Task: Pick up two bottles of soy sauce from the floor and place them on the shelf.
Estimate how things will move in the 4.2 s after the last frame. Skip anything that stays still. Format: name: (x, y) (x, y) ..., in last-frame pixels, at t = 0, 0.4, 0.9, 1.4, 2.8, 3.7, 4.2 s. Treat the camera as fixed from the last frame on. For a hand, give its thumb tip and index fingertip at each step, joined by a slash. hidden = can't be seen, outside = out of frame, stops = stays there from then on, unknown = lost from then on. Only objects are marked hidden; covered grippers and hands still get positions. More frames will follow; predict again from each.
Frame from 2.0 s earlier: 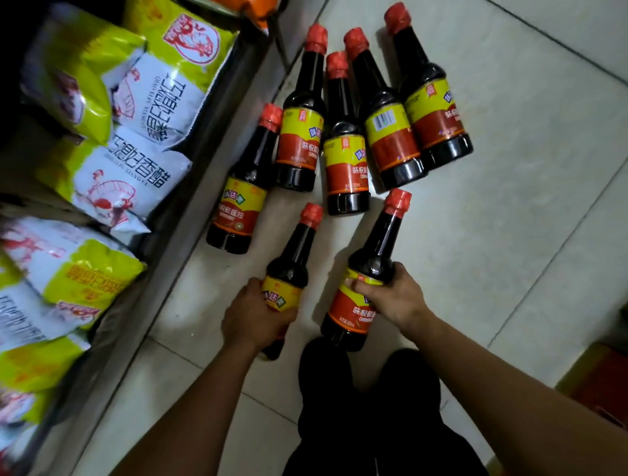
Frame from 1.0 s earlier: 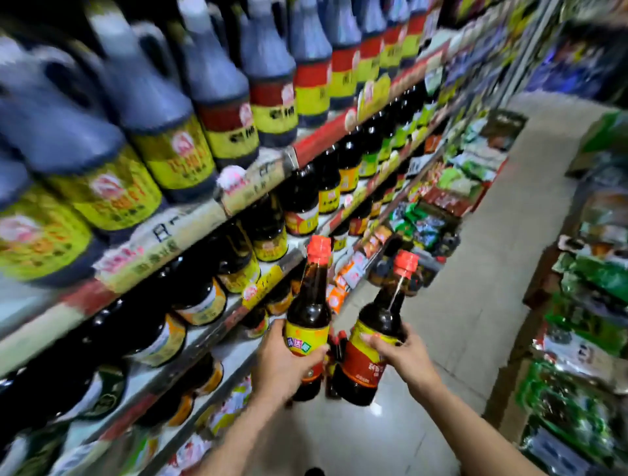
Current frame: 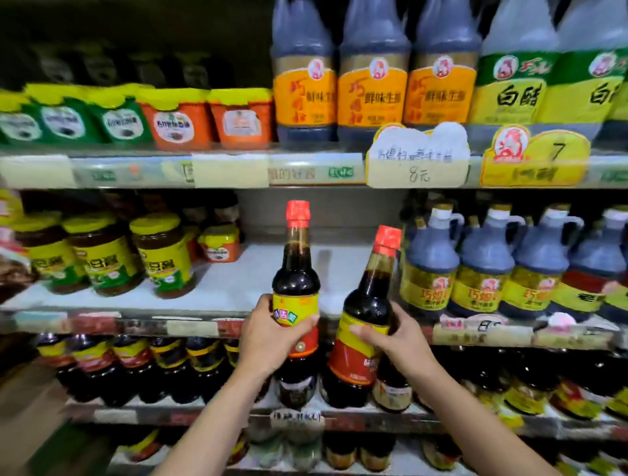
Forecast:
red-capped soy sauce bottle: (295, 299) (243, 257) (247, 248) (254, 250) (268, 220) (270, 218) (267, 213)
red-capped soy sauce bottle: (363, 329) (299, 263) (293, 249) (299, 251) (303, 221) (303, 219) (300, 214)
left hand: (318, 318)/(292, 307) (270, 267)/(248, 259) (274, 264)/(250, 251) (272, 292)/(257, 255) (279, 247)/(266, 232) (277, 240)/(265, 234) (320, 258)/(318, 249)
right hand: (351, 335)/(361, 311) (300, 264)/(312, 251) (288, 260)/(308, 237) (300, 299)/(317, 264) (295, 250)/(313, 234) (298, 246)/(323, 229) (353, 280)/(358, 273)

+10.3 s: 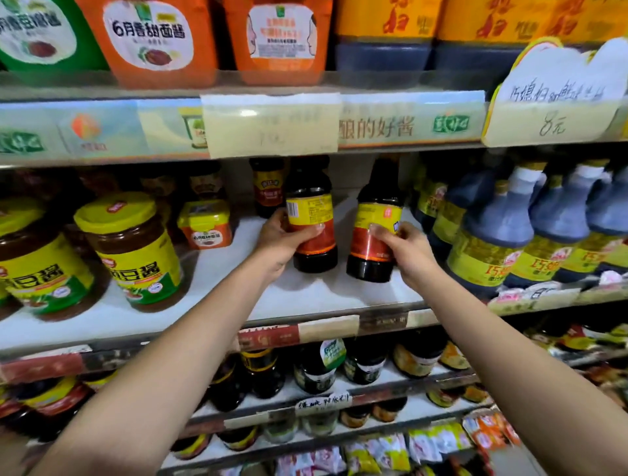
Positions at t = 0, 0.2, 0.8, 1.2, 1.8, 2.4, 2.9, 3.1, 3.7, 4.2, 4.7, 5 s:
red-capped soy sauce bottle: (310, 214) (310, 220) (313, 223) (311, 222) (303, 223) (304, 225) (301, 216) (302, 217) (283, 217) (277, 216) (273, 214) (262, 206)
red-capped soy sauce bottle: (376, 222) (369, 216) (365, 218) (370, 206) (364, 186) stops
left hand: (319, 229)/(307, 209) (319, 240)/(301, 216) (330, 261)/(309, 225) (325, 265)/(302, 237) (315, 258)/(299, 233) (314, 258)/(299, 231) (298, 252)/(288, 235) (293, 244)/(292, 235) (262, 235)/(267, 229) (260, 227)/(259, 220) (251, 234)/(248, 227) (317, 262)/(309, 243)
right hand: (368, 227)/(379, 227) (356, 221)/(376, 219) (342, 249)/(368, 219) (349, 237)/(376, 213) (342, 217)/(366, 198) (342, 208)/(368, 186) (318, 245)/(319, 217) (309, 244)/(312, 220) (270, 255)/(291, 222) (259, 240)/(286, 215) (253, 248)/(280, 213) (367, 275)/(377, 257)

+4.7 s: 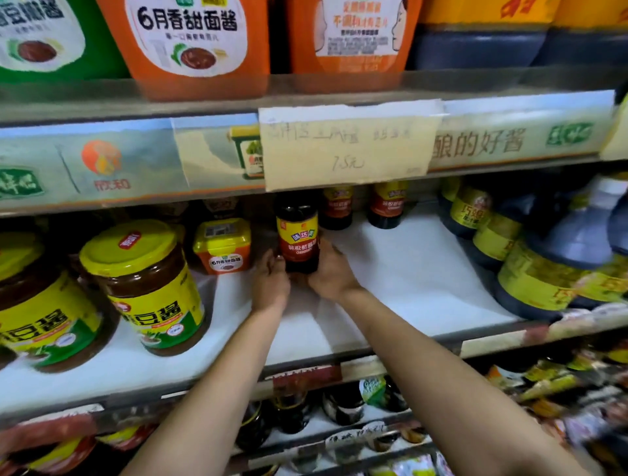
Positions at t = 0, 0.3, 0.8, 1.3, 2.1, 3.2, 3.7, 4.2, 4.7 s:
red-capped soy sauce bottle: hidden hidden outside outside outside outside outside outside (411, 292)
red-capped soy sauce bottle: hidden hidden outside outside outside outside outside outside (469, 287)
left hand: (277, 256)/(271, 247) (368, 296)/(361, 276) outside outside outside outside outside outside (420, 320)/(407, 305)
right hand: (282, 273)/(307, 231) (427, 309)/(433, 285) outside outside outside outside outside outside/(565, 439) (456, 293)/(444, 269)

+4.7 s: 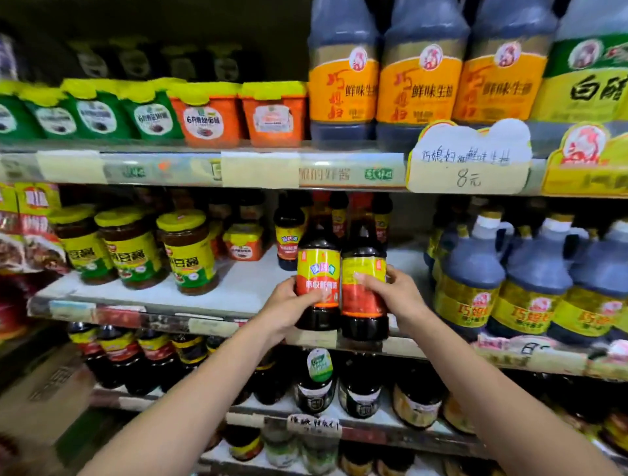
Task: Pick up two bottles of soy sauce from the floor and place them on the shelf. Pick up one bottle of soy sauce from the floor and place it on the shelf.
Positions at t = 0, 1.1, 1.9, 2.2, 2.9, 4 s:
red-capped soy sauce bottle: (319, 270) (333, 251) (331, 242) stops
red-capped soy sauce bottle: (364, 277) (374, 254) (377, 245) (377, 247) (373, 241) (373, 241)
left hand: (327, 293)/(322, 282) (338, 272)/(330, 248) (336, 267)/(325, 244) (338, 265)/(323, 242) (357, 276)/(345, 262) outside
right hand: (354, 279)/(360, 268) (355, 275)/(378, 252) (353, 274)/(379, 251) (355, 273)/(381, 252) (419, 330)/(426, 314) outside

